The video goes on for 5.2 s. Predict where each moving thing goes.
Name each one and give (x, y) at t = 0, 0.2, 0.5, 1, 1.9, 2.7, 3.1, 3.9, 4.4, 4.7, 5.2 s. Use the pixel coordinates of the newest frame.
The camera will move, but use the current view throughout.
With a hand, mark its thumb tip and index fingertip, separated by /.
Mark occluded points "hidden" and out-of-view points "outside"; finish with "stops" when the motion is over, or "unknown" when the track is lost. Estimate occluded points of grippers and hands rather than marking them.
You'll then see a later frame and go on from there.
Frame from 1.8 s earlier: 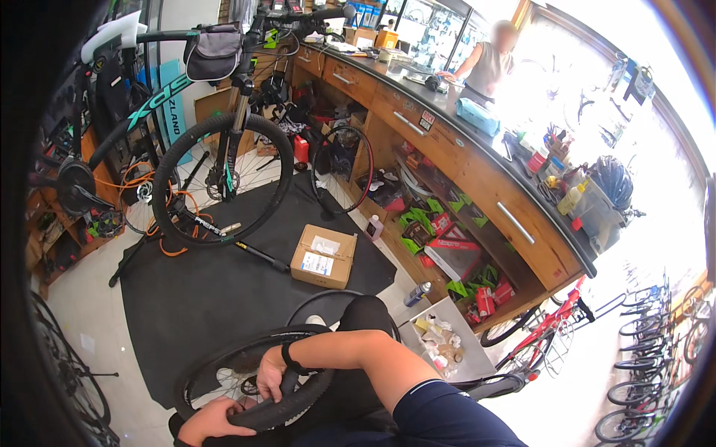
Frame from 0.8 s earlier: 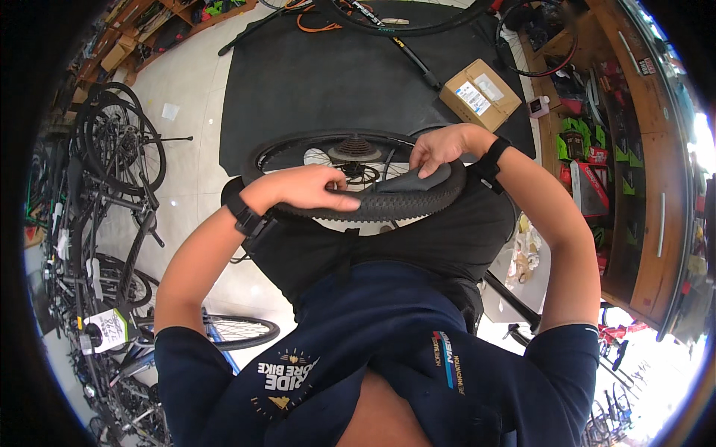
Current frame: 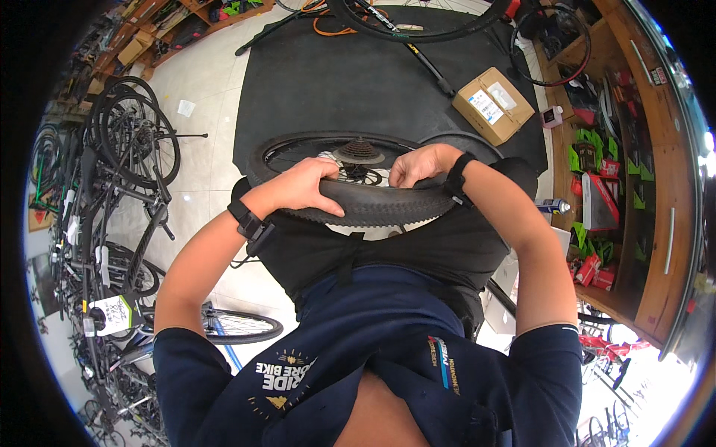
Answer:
black bicycle rear wheel with knobby tire: (354, 177) (350, 180) (353, 181) (351, 181) (344, 176) (329, 178) (338, 161) (342, 189) (347, 186) (343, 186) (339, 144)
left hand: (339, 215)/(323, 185) (330, 218)/(318, 196) (358, 221)/(342, 200) (354, 228)/(342, 205) (314, 215)/(307, 190) (338, 241)/(338, 213) (334, 197)/(329, 167) (330, 238)/(334, 207) (335, 234)/(332, 208) (324, 240)/(339, 198) (298, 139)/(304, 114)
right hand: (399, 198)/(393, 199) (390, 191)/(382, 190) (403, 196)/(398, 192) (407, 204)/(403, 200) (398, 198)/(401, 201) (376, 210)/(372, 208) (378, 172)/(386, 178) (380, 214)/(382, 220) (393, 209)/(395, 217) (381, 195)/(376, 212) (430, 177)/(424, 136)

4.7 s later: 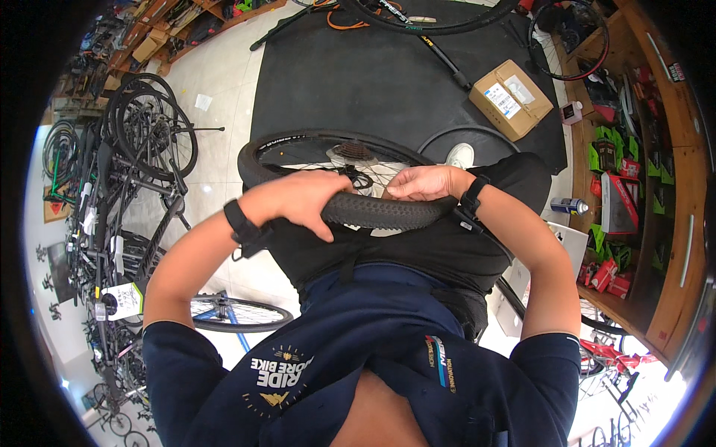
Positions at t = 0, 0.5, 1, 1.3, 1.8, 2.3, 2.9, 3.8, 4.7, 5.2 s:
black bicycle rear wheel with knobby tire: (349, 179) (346, 137) (362, 119) (372, 119) (364, 123) (326, 120) (378, 118) (366, 116) (369, 115) (362, 118)
left hand: (327, 232)/(344, 191) (305, 132)/(310, 108) (273, 114)/(268, 91) (289, 115)/(278, 97) (331, 106)/(329, 76) (240, 127)/(232, 108) (283, 141)/(276, 117) (339, 101)/(341, 71) (347, 106)/(346, 75) (349, 93)/(344, 73)
right hand: (388, 189)/(383, 206) (441, 172)/(435, 129) (410, 111)/(420, 89) (405, 92)/(413, 75) (394, 110)/(395, 69) (401, 121)/(406, 91) (409, 115)/(411, 81) (371, 99)/(375, 73) (413, 103)/(417, 80) (374, 98)/(376, 68)

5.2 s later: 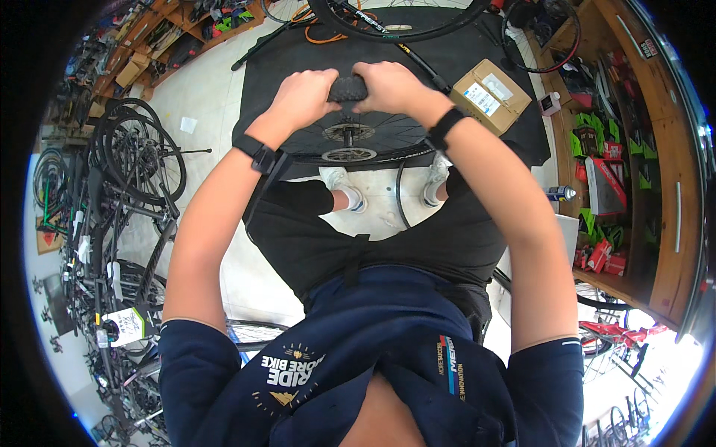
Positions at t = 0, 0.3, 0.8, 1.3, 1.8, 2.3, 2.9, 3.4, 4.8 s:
black bicycle rear wheel with knobby tire: (349, 127) (333, 136) (347, 123) (353, 127) (350, 119) (342, 131) (344, 125) (357, 123) (316, 158)
left hand: (334, 104)/(329, 85) (284, 130)/(281, 107) (253, 140)/(246, 120) (325, 114)/(320, 93) (321, 90)/(313, 75) (281, 123)/(277, 103) (333, 115)/(334, 77) (267, 146)/(263, 106) (236, 169)/(230, 149)
right hand: (359, 108)/(358, 78) (420, 144)/(415, 113) (372, 124)/(376, 92) (348, 116)/(354, 92) (345, 85)/(344, 66) (410, 130)/(413, 105) (383, 114)/(390, 88) (447, 126)/(457, 100) (393, 157)/(398, 144)

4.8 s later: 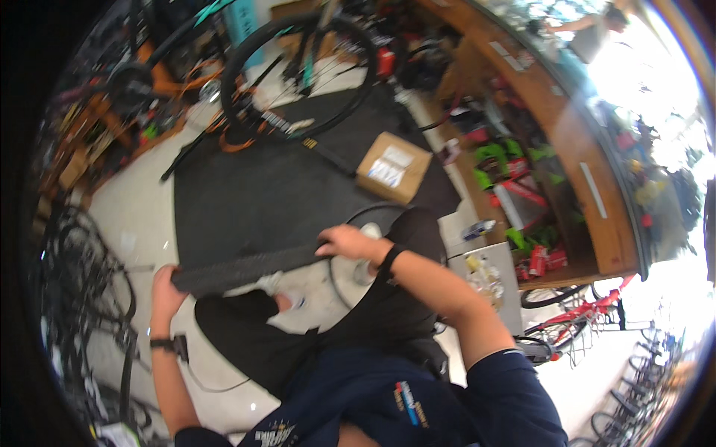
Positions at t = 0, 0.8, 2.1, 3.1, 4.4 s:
black bicycle rear wheel with knobby tire: (255, 268) (303, 229) (298, 226) (305, 210) (311, 212)
left hand: (188, 288)/(179, 269) (252, 239)/(243, 210) (265, 232)/(255, 210) (260, 229)/(254, 202) (265, 200)/(257, 184)
right hand: (320, 253)/(321, 240) (351, 204)/(354, 171) (279, 221)/(273, 201) (316, 213)/(309, 171) (273, 188)/(273, 182)

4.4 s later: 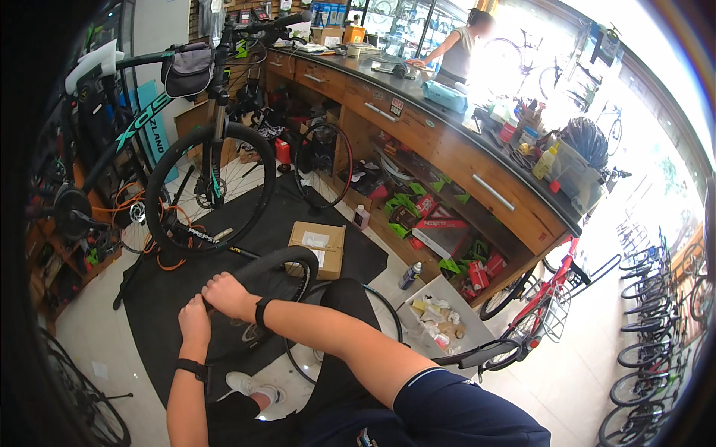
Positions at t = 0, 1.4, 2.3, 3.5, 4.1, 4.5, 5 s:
black bicycle rear wheel with knobby tire: (253, 313) (248, 334) (245, 331) (252, 338) (256, 336) (251, 343) (242, 340)
left hand: (211, 311)/(200, 299) (225, 333)/(214, 321) (216, 315)/(205, 292) (189, 374)/(172, 356) (207, 350)/(189, 324) (219, 345)/(206, 322) (205, 320)/(195, 305)
right hand: (215, 300)/(214, 294) (238, 326)/(230, 310) (228, 309)/(225, 292) (227, 337)/(223, 316) (249, 331)/(237, 300) (224, 344)/(218, 327) (207, 316)/(204, 304)

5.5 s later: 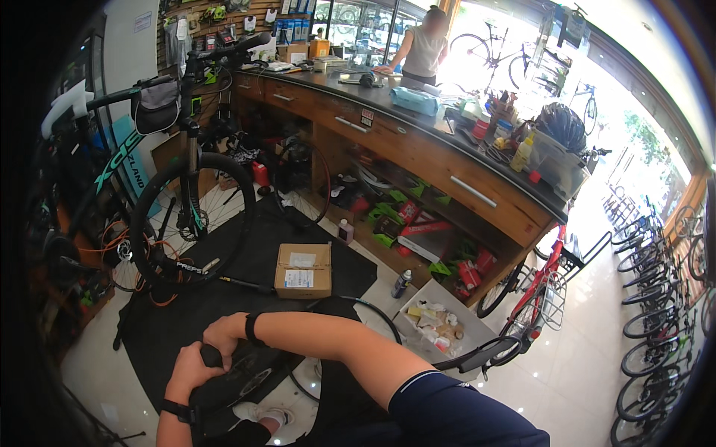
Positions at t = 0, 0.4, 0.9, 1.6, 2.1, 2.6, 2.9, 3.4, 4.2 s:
black bicycle rear wheel with knobby tire: (244, 367) (249, 371) (240, 366) (239, 365) (226, 364) (245, 373) (232, 373) (223, 361) (225, 369)
left hand: (222, 372)/(205, 353) (224, 382)/(208, 369) (205, 360)/(192, 346) (219, 360)/(206, 348) (190, 337)/(186, 334) (231, 365)/(218, 349) (219, 361)/(209, 347) (193, 322)/(187, 315) (200, 355)/(189, 339)
right hand: (231, 371)/(216, 353) (230, 375)/(218, 359) (210, 352)/(207, 341) (228, 358)/(219, 343) (199, 332)/(202, 332) (237, 367)/(231, 349) (227, 357)/(223, 339) (199, 322)/(201, 313) (227, 344)/(216, 323)

